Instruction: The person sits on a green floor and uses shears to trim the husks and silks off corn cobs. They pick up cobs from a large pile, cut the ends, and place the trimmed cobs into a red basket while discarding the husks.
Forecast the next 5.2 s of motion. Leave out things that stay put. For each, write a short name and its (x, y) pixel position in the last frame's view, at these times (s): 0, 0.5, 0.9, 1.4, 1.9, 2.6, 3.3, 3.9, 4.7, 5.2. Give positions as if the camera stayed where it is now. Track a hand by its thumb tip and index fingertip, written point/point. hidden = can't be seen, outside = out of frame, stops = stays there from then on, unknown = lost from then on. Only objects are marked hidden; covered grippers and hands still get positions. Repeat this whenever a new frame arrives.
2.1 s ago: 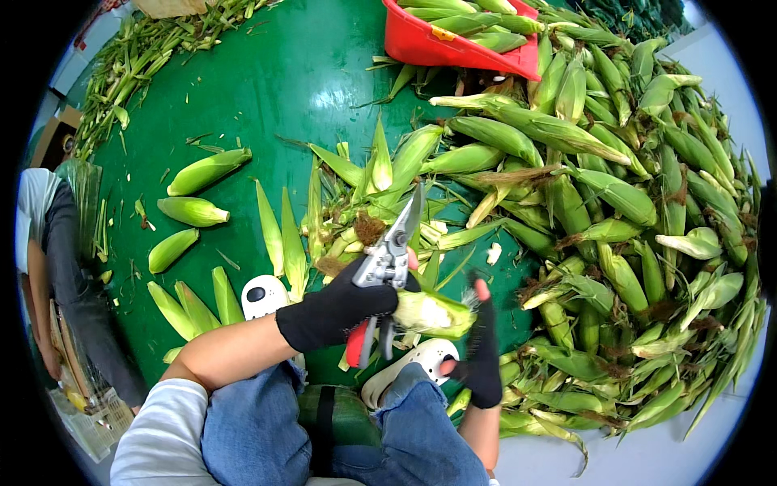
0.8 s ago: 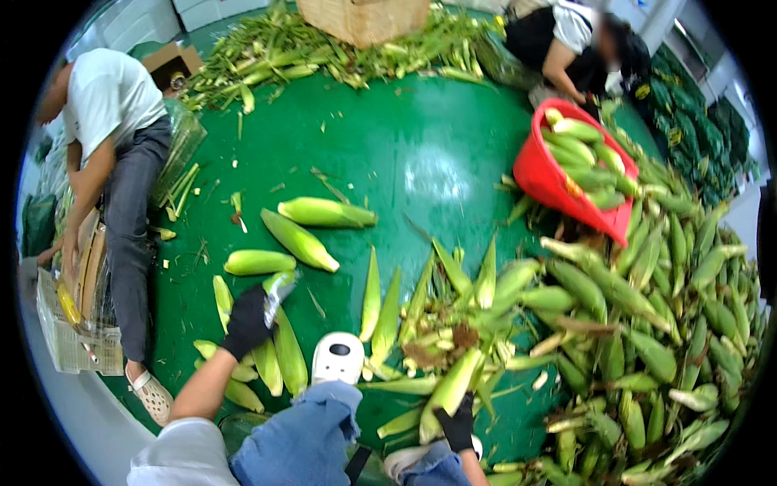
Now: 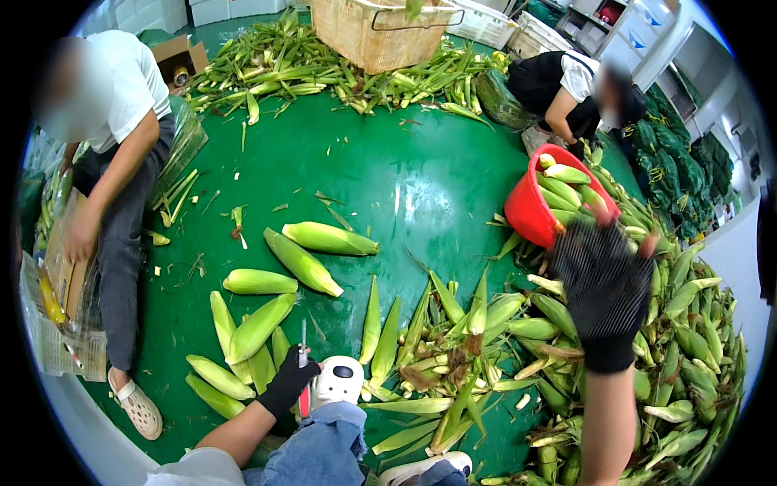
red-handled pruning shears: (303, 362) (343, 366) (337, 291) (261, 319) (275, 346) (298, 332) (446, 430) (465, 423) (425, 377) (447, 442)
trimmed tapered corn cob: (302, 261) (302, 261) (293, 254) (266, 262) (266, 262) (266, 262) (266, 262) (266, 262) hidden hidden
green corn cob with silk: hidden hidden hidden outside outside (515, 455) (515, 435) (499, 431) (508, 452) (501, 434)
left hand: (315, 368)/(301, 353) (344, 384)/(339, 354) (329, 302)/(333, 289) (256, 334)/(260, 309) (275, 363)/(273, 339) (300, 357)/(303, 328) (458, 438)/(455, 431) (456, 443)/(475, 408) (415, 403)/(433, 370) (435, 458)/(463, 423)
right hand: (646, 239)/(599, 206) (526, 447)/(512, 437) (495, 455)/(482, 449) (472, 467)/(469, 461) outside (514, 462)/(504, 449) (529, 442)/(521, 429) (484, 455)/(507, 439) (491, 471)/(500, 452) (490, 451)/(490, 430)

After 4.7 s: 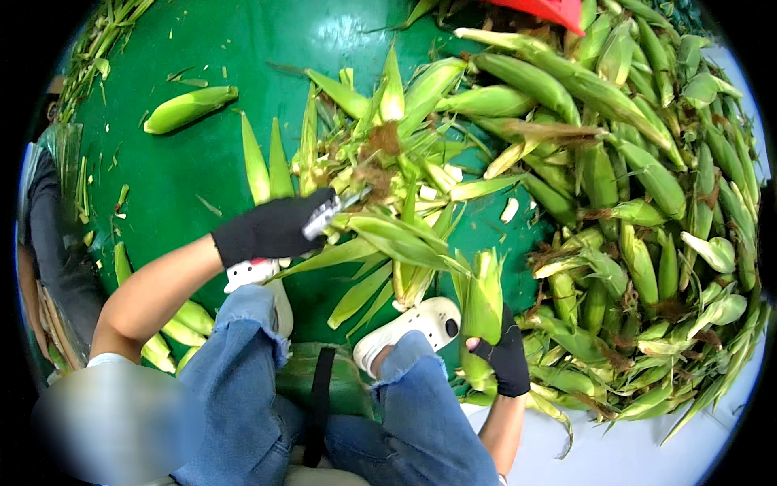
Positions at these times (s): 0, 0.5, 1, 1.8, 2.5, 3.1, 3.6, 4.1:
red-handled pruning shears: (325, 215) (380, 310) (369, 248) (328, 206) (148, 263) (421, 174) (384, 213) (368, 224)
green corn cob with silk: (483, 313) (464, 283) (435, 268) (419, 258) hidden hidden hidden hidden
long green corn cob with silk: (571, 340) (571, 340) (571, 340) (571, 340) (589, 352) (477, 228) (419, 248) (421, 211)
left hand: (323, 258)/(337, 199) (370, 338)/(396, 273) (359, 272)/(374, 213) (353, 242)/(342, 175) (150, 283)/(144, 255) (399, 154)/(429, 144) (377, 251)/(393, 206) (377, 249)/(376, 221)
right hand: (465, 346)/(481, 304) (455, 311)/(459, 268) (411, 295)/(441, 257) (402, 256)/(432, 241) (583, 330)/(569, 336) (457, 281)/(473, 253) (535, 266)/(496, 240) (423, 212)/(435, 204)

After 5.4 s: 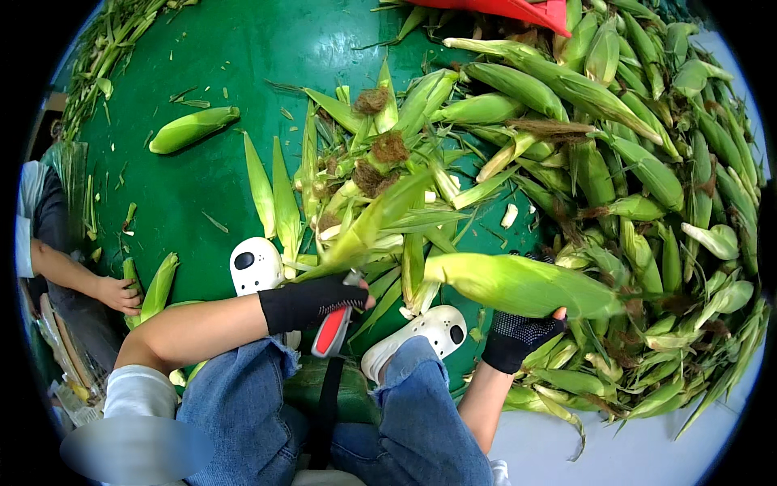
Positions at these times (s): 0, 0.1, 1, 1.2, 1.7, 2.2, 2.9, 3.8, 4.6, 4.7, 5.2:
red-handled pruning shears: (344, 301) (354, 298) (404, 274) (411, 278) (380, 239) (387, 312) (401, 273) (375, 293) (409, 277) (402, 246) (390, 249)
long green corn cob with silk: (522, 286) (515, 287) (495, 259) (500, 263) (476, 278) (517, 286) (470, 281) (476, 307) (428, 292) (423, 294) (414, 287)
left hand: (369, 297)/(369, 286) (381, 310)/(379, 291) (402, 310)/(414, 252) (412, 315)/(418, 252) (381, 278)/(396, 235) (398, 327)/(397, 326) (387, 315)/(420, 237) (360, 331)/(393, 254) (392, 298)/(416, 232) (392, 276)/(403, 209) (401, 284)/(418, 213)
right hand: (563, 311)/(553, 271) (559, 307)/(545, 269) (507, 276)/(494, 248) (505, 277)/(503, 252) (527, 286)/(506, 253) (546, 304)/(536, 276) (460, 327)/(488, 267) (454, 331)/(488, 285) (449, 303)/(436, 268) (451, 304)/(434, 269) (398, 312)/(431, 265)

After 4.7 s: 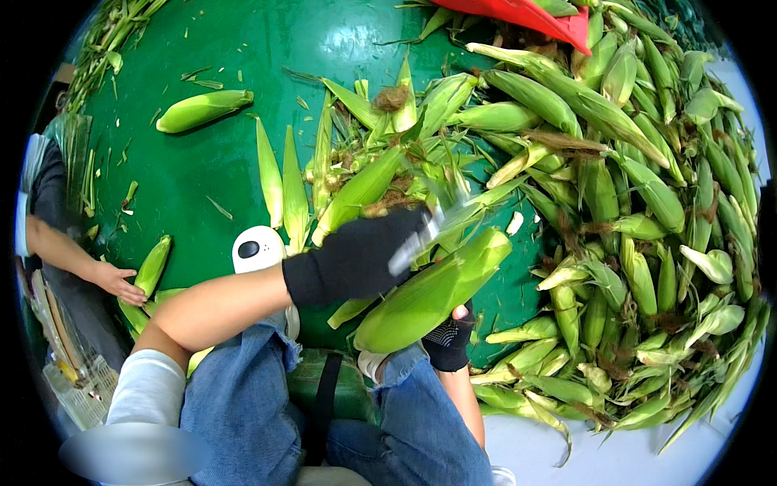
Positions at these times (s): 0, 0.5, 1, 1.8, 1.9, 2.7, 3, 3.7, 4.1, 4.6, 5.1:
red-handled pruning shears: (415, 247) (412, 251) (401, 229) (382, 281) (372, 274) (187, 220) (148, 253) (404, 230) (382, 296) (396, 299) (382, 260)
long green corn cob with silk: (431, 295) (429, 290) (446, 274) (443, 330) (450, 332) (221, 215) (165, 251) hidden hidden hidden hidden
pale corn cob with brown silk: (597, 277) (597, 277) (597, 277) (597, 277) (597, 277) (597, 277) (603, 280) (475, 233) (529, 286) (515, 294) (506, 301)
left hand: (403, 276)/(419, 210) (421, 287)/(442, 217) (424, 266)/(434, 225) (363, 315)/(399, 254) (350, 291)/(381, 245) (191, 253)/(187, 197) (158, 269)/(143, 237) (418, 274)/(426, 211) (396, 322)/(403, 287) (413, 312)/(422, 291) (392, 283)/(393, 246)
right hand: (459, 308)/(441, 272) (407, 313)/(441, 268) (447, 297)/(474, 289) (434, 341)/(466, 291) (458, 343)/(479, 292) (515, 293)/(518, 285) (548, 265)/(539, 268) (438, 295)/(443, 258) (546, 297)/(542, 279) (531, 312)/(523, 284) (538, 322)/(526, 280)

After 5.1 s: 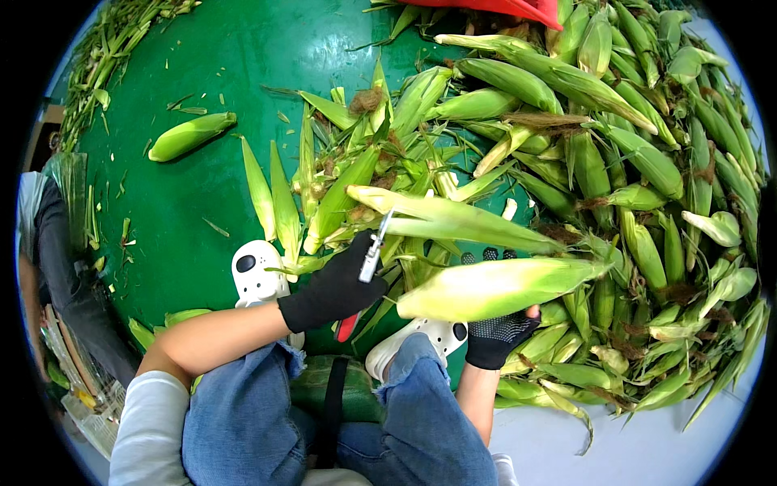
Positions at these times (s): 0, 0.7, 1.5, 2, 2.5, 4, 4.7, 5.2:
red-handled pruning shears: (371, 260) (398, 297) (357, 273) (382, 310) (407, 268) (388, 236) (356, 211) (346, 217)
pale corn cob with brown silk: (498, 288) (484, 277) (495, 276) (507, 275) (457, 299) (458, 281) (433, 234) (429, 239)
left hand: (384, 282)/(381, 245) (401, 327)/(410, 280) (363, 303)/(368, 262) (399, 319)/(401, 313) (393, 296)/(424, 239) (409, 271)/(426, 235) (376, 243)/(391, 200) (384, 274)/(379, 199)
right hand: (537, 308)/(521, 266) (512, 289)/(486, 257) (517, 286)/(504, 257) (498, 287)/(513, 259) (453, 303)/(464, 263) (428, 275)/(425, 249) (488, 232)/(466, 230) (384, 283)/(439, 204)

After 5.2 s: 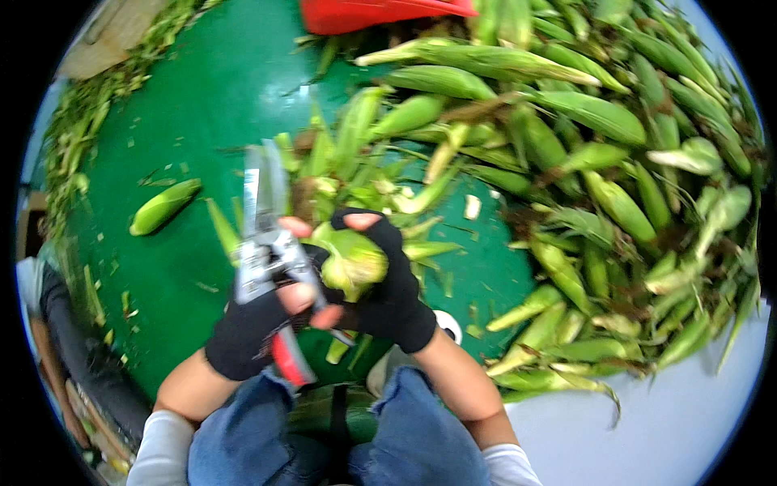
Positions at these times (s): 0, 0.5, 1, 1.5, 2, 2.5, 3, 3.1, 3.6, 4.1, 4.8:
red-handled pruning shears: (270, 258) (252, 278) (156, 349) (299, 230) (329, 271) (342, 290) (370, 297) (334, 271) (212, 294) (183, 303) (343, 289)
pale corn cob with brown silk: (348, 259) (297, 280) (170, 346) hidden hidden hidden hidden hidden hidden hidden hidden
green corn cob with brown tip: (592, 157) (592, 157) (583, 164) (406, 306) (467, 253) (477, 261) (426, 283) (433, 282) (251, 265) hidden hidden
yellow-green corn cob: (619, 208) (619, 208) (619, 208) (619, 208) (619, 208) (619, 208) (619, 208) (619, 208) (619, 208) (498, 203) (462, 256)
left hand: (306, 299)/(300, 234) (258, 328)/(243, 257) (169, 356)/(148, 338) (298, 292)/(318, 228) (356, 306)/(340, 256) (358, 283)/(356, 275) (360, 328)/(361, 261) (339, 312)/(330, 257) (227, 327)/(213, 270) (200, 319)/(189, 292) (341, 322)/(339, 264)
right hand: (322, 307)/(356, 224) (423, 242)/(449, 207) (583, 184)/(553, 171) (465, 357)/(486, 316) (490, 256)/(484, 241) (479, 267)/(489, 243) (438, 319)/(455, 274) (437, 321)/(458, 277) (438, 275)/(450, 232) (530, 241)/(539, 197) (487, 260)/(477, 242)

